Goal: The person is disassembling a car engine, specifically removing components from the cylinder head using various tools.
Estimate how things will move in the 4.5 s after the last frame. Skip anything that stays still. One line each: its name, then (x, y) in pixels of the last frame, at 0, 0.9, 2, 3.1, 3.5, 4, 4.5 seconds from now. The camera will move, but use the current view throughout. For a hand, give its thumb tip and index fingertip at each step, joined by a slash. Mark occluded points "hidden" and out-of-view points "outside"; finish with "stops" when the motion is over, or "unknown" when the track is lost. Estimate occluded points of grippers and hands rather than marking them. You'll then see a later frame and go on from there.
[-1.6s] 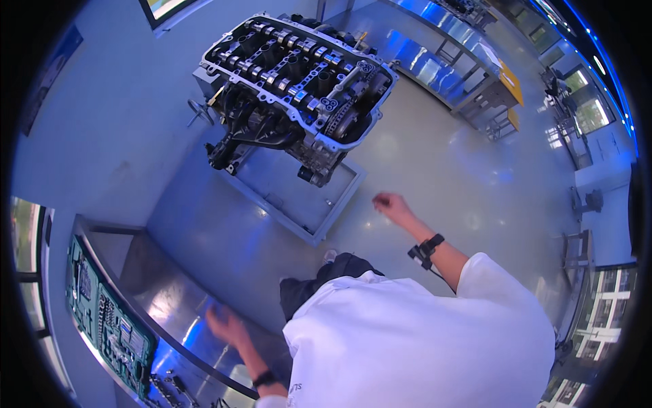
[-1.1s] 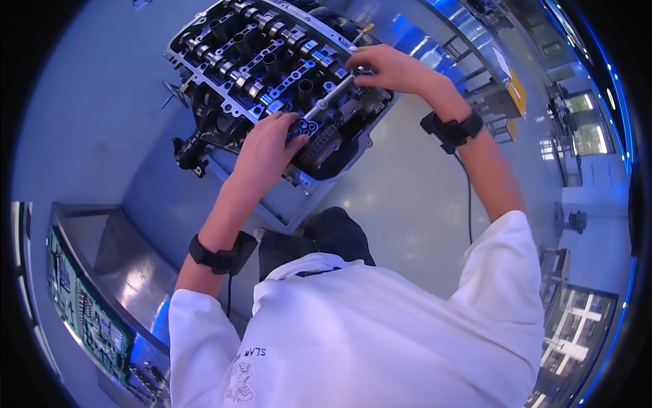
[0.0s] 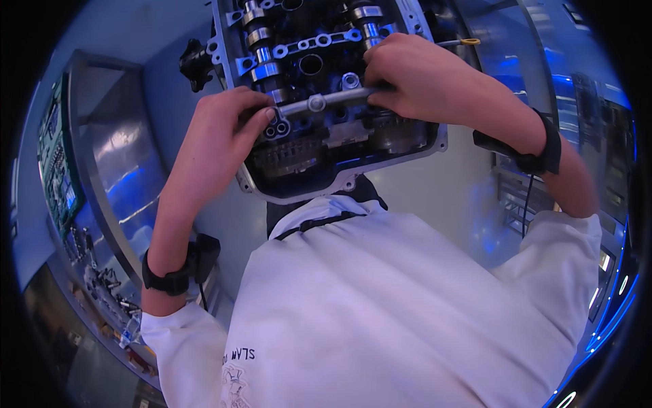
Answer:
left hand: (269, 111)/(268, 104) (298, 115)/(283, 113) (282, 84)/(274, 114) (274, 98)/(279, 117) (266, 101)/(279, 116) (265, 101)/(275, 107) (214, 163)/(224, 156)
right hand: (382, 96)/(383, 86) (421, 84)/(417, 71) (464, 118)/(458, 113) (387, 105)/(398, 85) (391, 102)/(398, 84) (387, 101)/(394, 81) (381, 101)/(373, 88)

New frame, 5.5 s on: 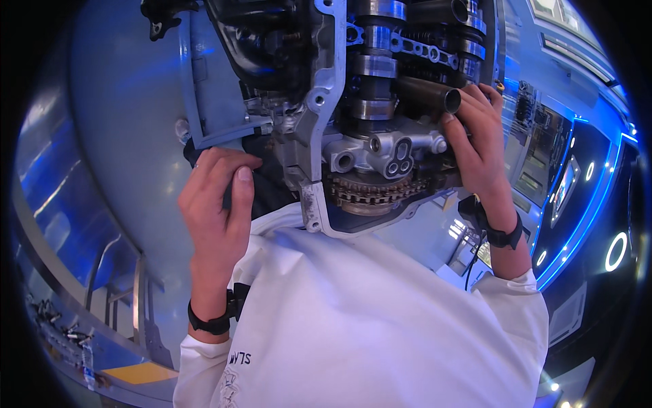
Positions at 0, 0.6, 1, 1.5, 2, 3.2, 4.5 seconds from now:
chrome extension bar with socket: hidden (72, 334) (72, 334) (67, 334) hidden (110, 379) (555, 92)
left hand: (245, 166)/(248, 165) (143, 231)/(140, 223) (82, 306)/(82, 307) (70, 317)/(71, 313) unknown
right hand: (448, 116)/(444, 116) (513, 62)/(502, 39) (46, 302)/(40, 291) unknown

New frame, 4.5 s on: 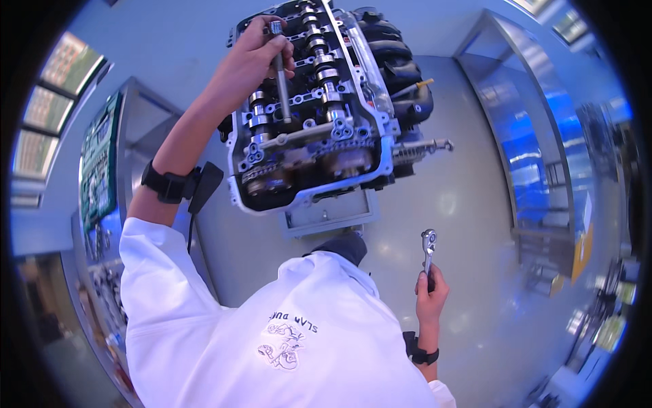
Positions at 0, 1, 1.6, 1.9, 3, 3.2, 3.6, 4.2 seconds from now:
chrome extension bar with socket: (281, 75) (286, 86) (296, 75) (296, 76) (303, 86) (311, 78) (375, 39) (387, 64)
ratchet wrench with black handle: (429, 267) (480, 93) (436, 58) (417, 40) outside outside outside (394, 46)
left hand: (281, 36)/(287, 25) (280, 103)/(271, 111) (294, 98)/(283, 107) (295, 99)/(286, 108) (298, 88)/(297, 90) (305, 79)/(300, 81) (378, 36)/(368, 44) (408, 55)/(392, 68)
right hand: (422, 274)/(423, 267) (481, 100)/(475, 99) (440, 64)/(431, 63) (423, 44)/(414, 45) outside outside outside (401, 58)/(402, 60)

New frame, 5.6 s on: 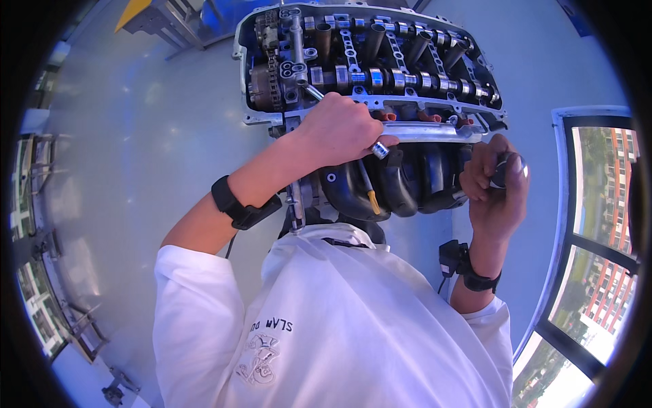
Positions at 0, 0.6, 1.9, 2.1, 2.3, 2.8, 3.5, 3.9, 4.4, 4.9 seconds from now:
chrome extension bar with socket: (344, 120) (345, 113) (353, 116) (351, 114) (350, 113) (380, 126) (224, 184) (230, 199) (224, 172) (177, 144)
ratchet wrench with black handle: (479, 184) (471, 150) (513, 141) (463, 97) (473, 94) (445, 144) (345, 76) (358, 73) (347, 72) (351, 58)
left hand: (386, 145)/(357, 136) (385, 131)/(368, 130) (367, 128)/(395, 118) (377, 132)/(393, 124) (378, 132)/(393, 124) (397, 150)/(405, 140) (230, 180)/(227, 170) (234, 199)/(234, 193) (232, 168)/(231, 165) (184, 142)/(184, 139)
right hand: (508, 156)/(487, 174) (439, 138)/(437, 131) (577, 88)/(568, 120) (541, 8)/(533, 53) (531, 22)/(523, 68) (429, 132)/(432, 132) (286, 61)/(316, 74) (304, 44)/(317, 60) (294, 58)/(321, 69) (312, 45)/(338, 53)

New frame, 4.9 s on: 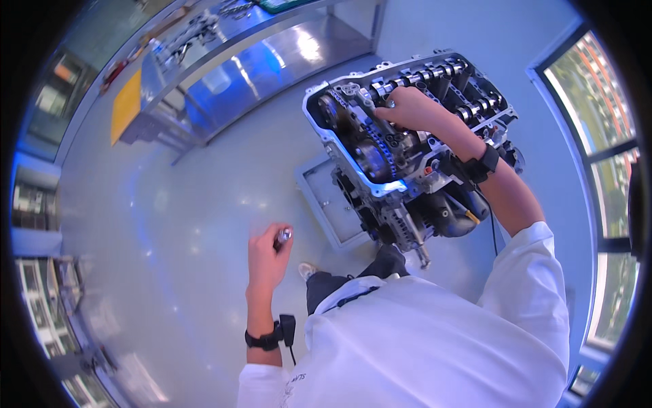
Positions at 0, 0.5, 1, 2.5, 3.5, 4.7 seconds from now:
wide silver camshaft bearing cap: (376, 118) (376, 118) (376, 118) (377, 120) (379, 119) (362, 127)
chrome extension bar with socket: (282, 238) (258, 204) (260, 124) (354, 84) (344, 90) (308, 96)
ratchet wrench with black handle: (407, 116) (394, 108) (381, 101) (426, 160) (422, 159) (398, 208)
left hand: (289, 234)/(288, 231) (268, 199)/(267, 200) (267, 127)/(266, 128) (349, 99)/(353, 98) (342, 100)/(357, 96) (329, 108)/(333, 101)
right hand: (376, 114)/(392, 114) (345, 91)/(369, 98) (363, 93)/(377, 99) (394, 149)/(415, 161) (402, 156)/(416, 145) (380, 181)/(407, 175)

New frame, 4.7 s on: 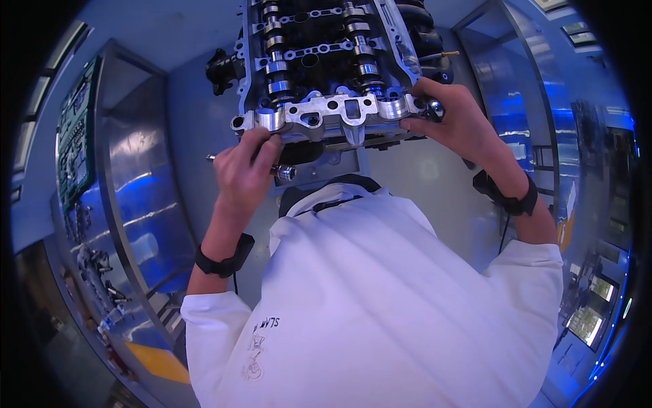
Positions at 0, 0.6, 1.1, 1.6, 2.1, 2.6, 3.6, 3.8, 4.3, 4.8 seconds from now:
wide silver camshaft bearing cap: (330, 112) (330, 104) (297, 127) (142, 253) (111, 258) (105, 260) hidden hidden hidden hidden
chrome extension bar with socket: (253, 166) (220, 119) (184, 158) (144, 293) (126, 284) hidden hidden hidden hidden hidden
ratchet wrench with black handle: (446, 124) (443, 121) (456, 138) (156, 219) (103, 230) hidden hidden hidden hidden hidden
left hand: (278, 143)/(276, 135) (263, 118)/(248, 97) (222, 166)/(209, 141) (129, 272)/(135, 272) (114, 278)/(122, 281) (113, 290)/(110, 291) (266, 9)/(291, 6) (270, 12)/(295, 13) stops
right hand: (405, 124)/(411, 94) (402, 118)/(412, 96) (406, 132)/(421, 94) (134, 229)/(145, 225) (97, 246)/(101, 239) (107, 252)/(107, 246) (251, 240)/(253, 240) (233, 214)/(235, 214) (212, 189)/(216, 191) (224, 194)/(227, 193)

